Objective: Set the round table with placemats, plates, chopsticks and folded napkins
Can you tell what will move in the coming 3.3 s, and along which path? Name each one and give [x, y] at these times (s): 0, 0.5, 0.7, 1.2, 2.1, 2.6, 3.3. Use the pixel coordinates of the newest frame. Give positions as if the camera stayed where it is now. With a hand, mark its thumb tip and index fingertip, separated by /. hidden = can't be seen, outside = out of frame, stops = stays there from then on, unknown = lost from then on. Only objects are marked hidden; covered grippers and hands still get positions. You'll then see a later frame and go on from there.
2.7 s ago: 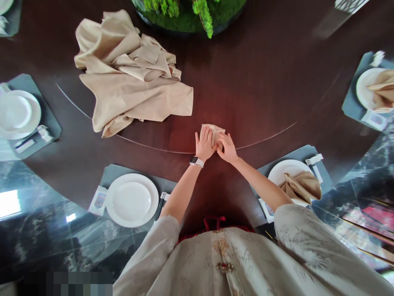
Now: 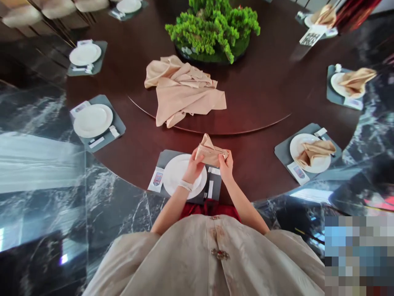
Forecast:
beige cloth napkin: [211, 153] [192, 172] [189, 176] [181, 179] [187, 177] stops
left hand: [208, 156]/[208, 149] [191, 179]/[194, 173] [186, 185]/[186, 178] [179, 182]/[182, 180] unknown
right hand: [222, 154]/[221, 149] [199, 175]/[200, 176] [190, 184]/[191, 183] [187, 176]/[187, 178] [175, 185]/[172, 187] [174, 183]/[172, 184] [190, 193]/[188, 189]

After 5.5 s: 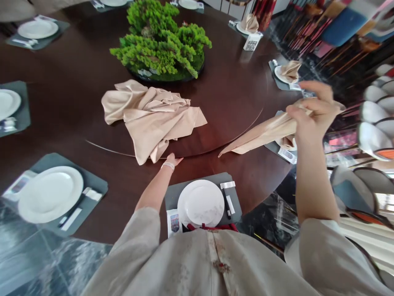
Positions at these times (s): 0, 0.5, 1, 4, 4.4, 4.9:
beige cloth napkin: [280, 127] [213, 133] [206, 67] [198, 131] [198, 132] [200, 139]
right hand: [288, 104]/[289, 114] [209, 123]/[217, 115] [254, 56]/[252, 61] [213, 157]/[216, 157] [216, 158]/[217, 160] [218, 170]/[219, 168]

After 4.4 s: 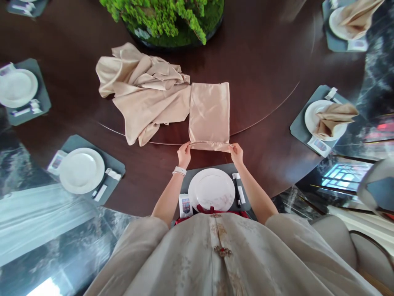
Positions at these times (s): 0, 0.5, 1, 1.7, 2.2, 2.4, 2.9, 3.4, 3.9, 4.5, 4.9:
beige cloth napkin: [209, 116] [212, 124] [211, 121] [211, 124] [211, 122] [212, 123] [212, 125] [212, 124] [210, 120] [209, 118] [213, 127]
left hand: [190, 146]/[191, 144] [193, 160]/[200, 161] [193, 158]/[197, 155] [195, 160]/[198, 160] unknown
right hand: [229, 147]/[231, 149] [230, 160]/[232, 158] [233, 156]/[234, 157] [233, 155]/[235, 157] [230, 146]/[234, 152] [229, 148]/[233, 150] [235, 142]/[237, 142] [229, 134]/[233, 138] [227, 132]/[232, 136] [225, 130]/[229, 132] [233, 138]/[236, 137]

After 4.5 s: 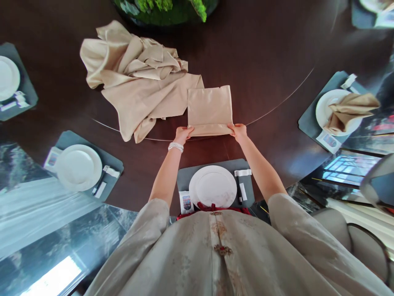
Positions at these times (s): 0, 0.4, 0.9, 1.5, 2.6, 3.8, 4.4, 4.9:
beige cloth napkin: [210, 112] [214, 123] [214, 123] [210, 118] [221, 120] [215, 123] [207, 122] [209, 130]
left hand: [195, 127]/[191, 129] [194, 130]/[192, 127] [196, 130]/[193, 131] [193, 123]/[190, 124] [211, 130]/[210, 127] [215, 130]/[214, 118] [209, 124]/[212, 122] [210, 128]/[206, 118]
right hand: [227, 124]/[231, 127] [236, 134]/[239, 134] [234, 131]/[238, 129] [228, 115]/[229, 117] [217, 96]/[217, 97] [220, 135]/[217, 128] [216, 114]/[214, 113] [208, 124]/[208, 120]

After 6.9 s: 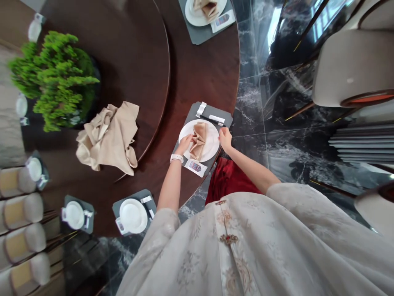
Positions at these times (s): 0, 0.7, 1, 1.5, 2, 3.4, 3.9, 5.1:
beige cloth napkin: [198, 141] [168, 155] stops
beige cloth napkin: [118, 140] [118, 140] [118, 140] [106, 145] [88, 153] [125, 180] [67, 158] [140, 153]
dark wooden lazy Susan: [80, 90] [75, 109] [75, 115] [72, 118] [61, 120] stops
left hand: [193, 135]/[196, 139] [153, 163]/[142, 160] [152, 168]/[139, 161] [136, 180]/[129, 173] [90, 171]/[68, 164] [78, 201]/[83, 202] unknown

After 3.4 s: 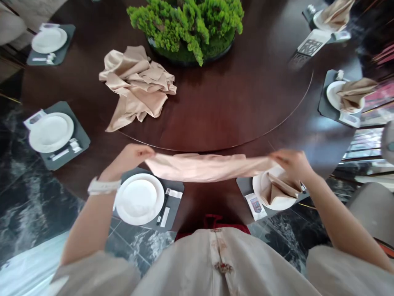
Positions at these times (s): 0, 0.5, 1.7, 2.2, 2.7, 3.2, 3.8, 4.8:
beige cloth napkin: [208, 167] [211, 108] [207, 140] [207, 125] [217, 88] [205, 124] [191, 130] [199, 142]
right hand: [269, 156]/[266, 160] [343, 103]/[329, 92] [238, 123]/[240, 123] [274, 110]/[276, 112] [289, 91]/[291, 88] [223, 158]/[218, 159] [216, 147]/[221, 150] [216, 154]/[222, 154]

